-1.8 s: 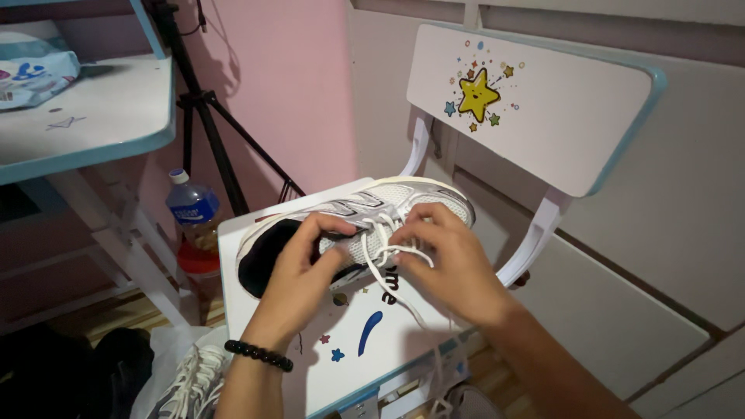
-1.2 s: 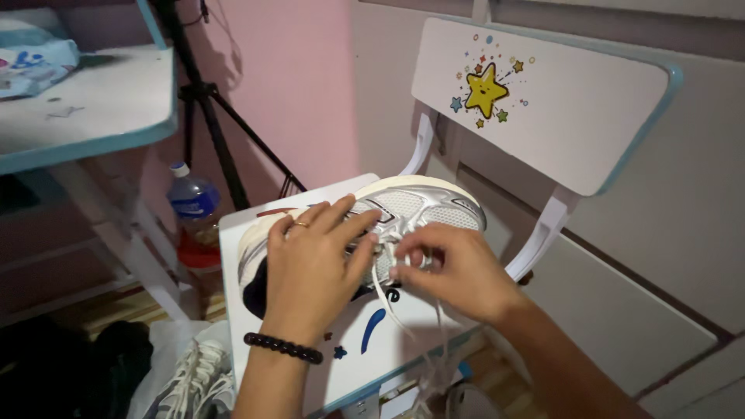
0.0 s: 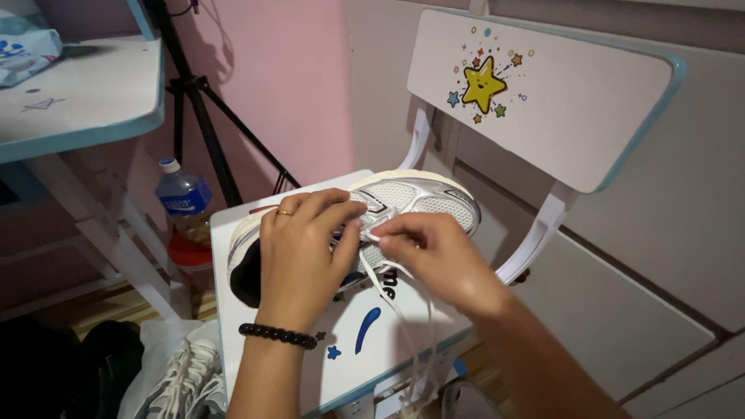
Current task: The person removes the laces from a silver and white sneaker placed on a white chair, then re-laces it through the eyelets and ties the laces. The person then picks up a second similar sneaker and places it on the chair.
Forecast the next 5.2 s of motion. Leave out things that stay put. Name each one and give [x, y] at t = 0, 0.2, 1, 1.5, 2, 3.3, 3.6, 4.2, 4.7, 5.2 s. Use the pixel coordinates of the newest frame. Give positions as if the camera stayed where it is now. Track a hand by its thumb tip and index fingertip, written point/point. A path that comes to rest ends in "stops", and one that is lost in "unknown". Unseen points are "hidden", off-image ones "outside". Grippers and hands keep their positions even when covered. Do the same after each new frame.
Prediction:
white shoelace: [375, 250] [385, 249] [390, 248] [378, 256] [395, 263] [386, 263] [380, 264] [380, 260] [396, 270] [384, 270]
right hand: [381, 248]/[372, 243] [400, 257]/[390, 255] [415, 234]/[398, 246] [361, 229]/[373, 236] [428, 344]/[434, 350] [377, 241]/[399, 262] [368, 244]/[385, 253] [384, 279]/[398, 282] [429, 353]/[448, 345] [366, 260]/[392, 275]

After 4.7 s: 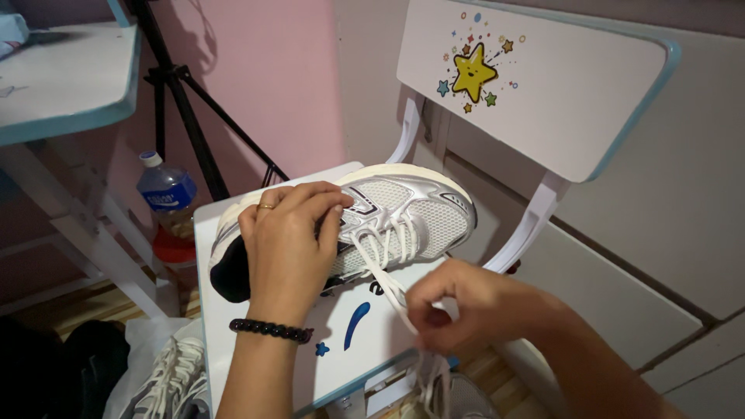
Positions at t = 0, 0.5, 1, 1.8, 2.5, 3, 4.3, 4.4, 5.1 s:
silver and white sneaker: [346, 227] [350, 223] [347, 220] [343, 205] [369, 254] [357, 255] [360, 258] stops
white shoelace: [387, 262] [375, 262] [390, 253] [392, 213] [396, 232] [364, 235] [377, 232] [377, 233] [381, 242]
left hand: [339, 209]/[348, 207] [346, 214]/[350, 204] [349, 212]/[350, 200] [345, 259]/[340, 229] [332, 228]/[332, 223] [341, 215]/[328, 210] [345, 208]/[318, 204] [341, 205]/[316, 203] [336, 202]/[318, 194]
right hand: [420, 346]/[441, 338] [356, 252]/[384, 267] [406, 340]/[401, 335] [411, 213]/[407, 222] [427, 210]/[427, 170] [360, 234]/[372, 235] [361, 228]/[377, 242] [355, 233]/[365, 236] [381, 231]/[386, 242]

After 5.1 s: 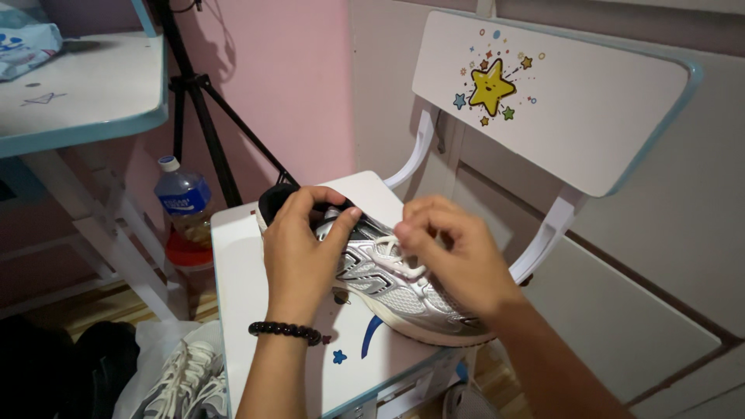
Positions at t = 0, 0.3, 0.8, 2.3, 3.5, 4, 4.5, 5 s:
white shoelace: [398, 251] [387, 253] [410, 236] [388, 241] [386, 248] [384, 260] [398, 253] [398, 242]
left hand: [355, 212]/[336, 204] [356, 212]/[337, 205] [355, 210]/[338, 203] [356, 215]/[346, 216] stops
right hand: [399, 241]/[402, 252] [374, 264]/[385, 250] [446, 210]/[439, 193] [362, 261]/[366, 234] [365, 255]/[375, 235] [366, 266]/[361, 241] [386, 329]/[377, 341] [363, 290]/[381, 241]

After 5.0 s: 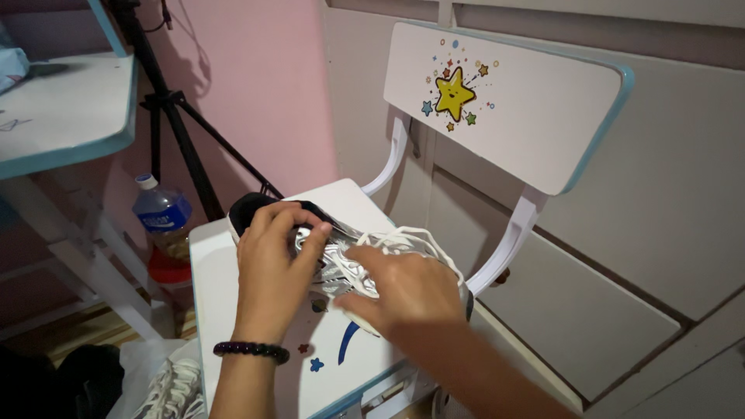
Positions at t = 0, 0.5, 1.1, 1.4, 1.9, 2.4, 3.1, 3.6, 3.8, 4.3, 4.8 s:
silver and white sneaker: [352, 270] [349, 267] [364, 273] [356, 277] [342, 288] [347, 284] [341, 286] [346, 289] [347, 290] [349, 290] [354, 284]
white shoelace: [370, 250] [370, 258] [376, 252] [359, 265] [345, 268] [341, 252] [334, 265] [334, 272] [336, 273] [340, 285] [338, 276]
left hand: [327, 229]/[317, 225] [328, 230]/[314, 228] [344, 253]/[293, 226] [326, 251]/[290, 210] [329, 251]/[320, 241] [305, 226]/[302, 227] [312, 238]/[311, 226] [318, 243]/[312, 226] [319, 240]/[313, 228] [320, 232]/[321, 227] [289, 212]/[276, 182]
right hand: [334, 300]/[351, 251] [347, 316]/[342, 314] [444, 221]/[455, 188] [386, 241]/[376, 227] [356, 247]/[358, 238] [365, 224]/[355, 218] [328, 265]/[336, 267] [337, 277]/[344, 283] [325, 281]/[341, 282] [359, 301]/[356, 301] [333, 322]/[347, 304]

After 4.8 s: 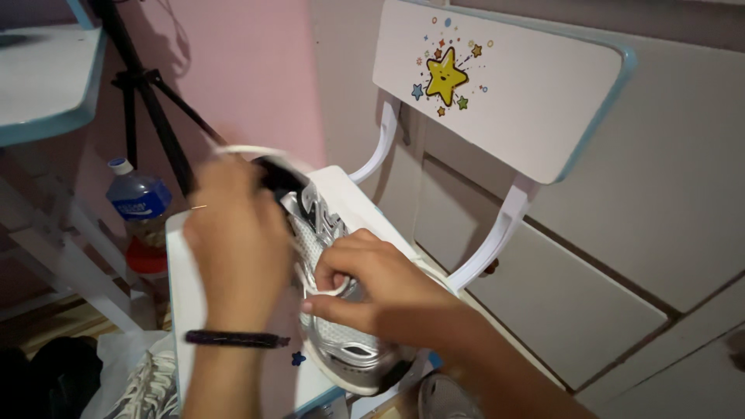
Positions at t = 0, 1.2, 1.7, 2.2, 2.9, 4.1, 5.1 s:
white shoelace: [320, 265] [320, 283] [293, 281] [303, 264] [329, 274] [336, 263] [328, 294]
left hand: [266, 197]/[252, 165] [306, 228]/[299, 198] [285, 215]/[294, 196] [295, 217]/[297, 199] [294, 214]/[299, 197] [217, 230]/[229, 214] [307, 220]/[314, 203]
right hand: [312, 315]/[328, 295] [351, 313]/[339, 311] [267, 329]/[284, 265] [299, 308]/[304, 291] [341, 282]/[336, 287] [367, 256]/[365, 256] [320, 322]/[324, 316]

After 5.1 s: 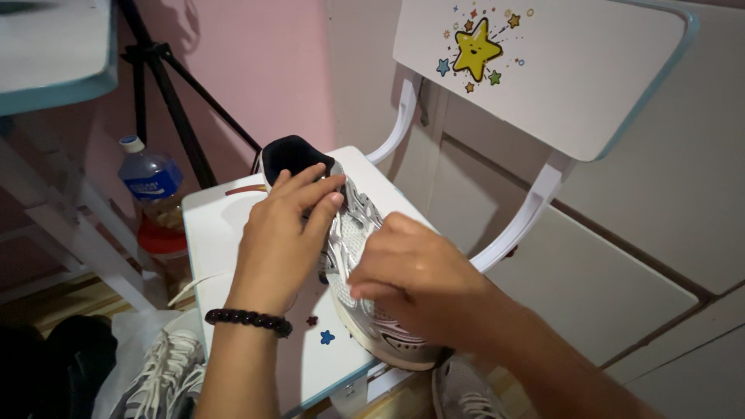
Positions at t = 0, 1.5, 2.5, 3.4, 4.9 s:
silver and white sneaker: [359, 258] [365, 258] [362, 255] [360, 255] [378, 278]
white shoelace: [355, 270] [360, 260] [363, 249] [351, 235] [385, 255]
left hand: [334, 194]/[339, 178] [340, 212]/[309, 219] [318, 189]/[312, 188] [319, 194]/[310, 185] [333, 188]/[315, 193]
right hand: [353, 297]/[357, 291] [361, 291]/[366, 253] [370, 378]/[362, 365] [354, 260]/[349, 232] [428, 312]/[402, 314]

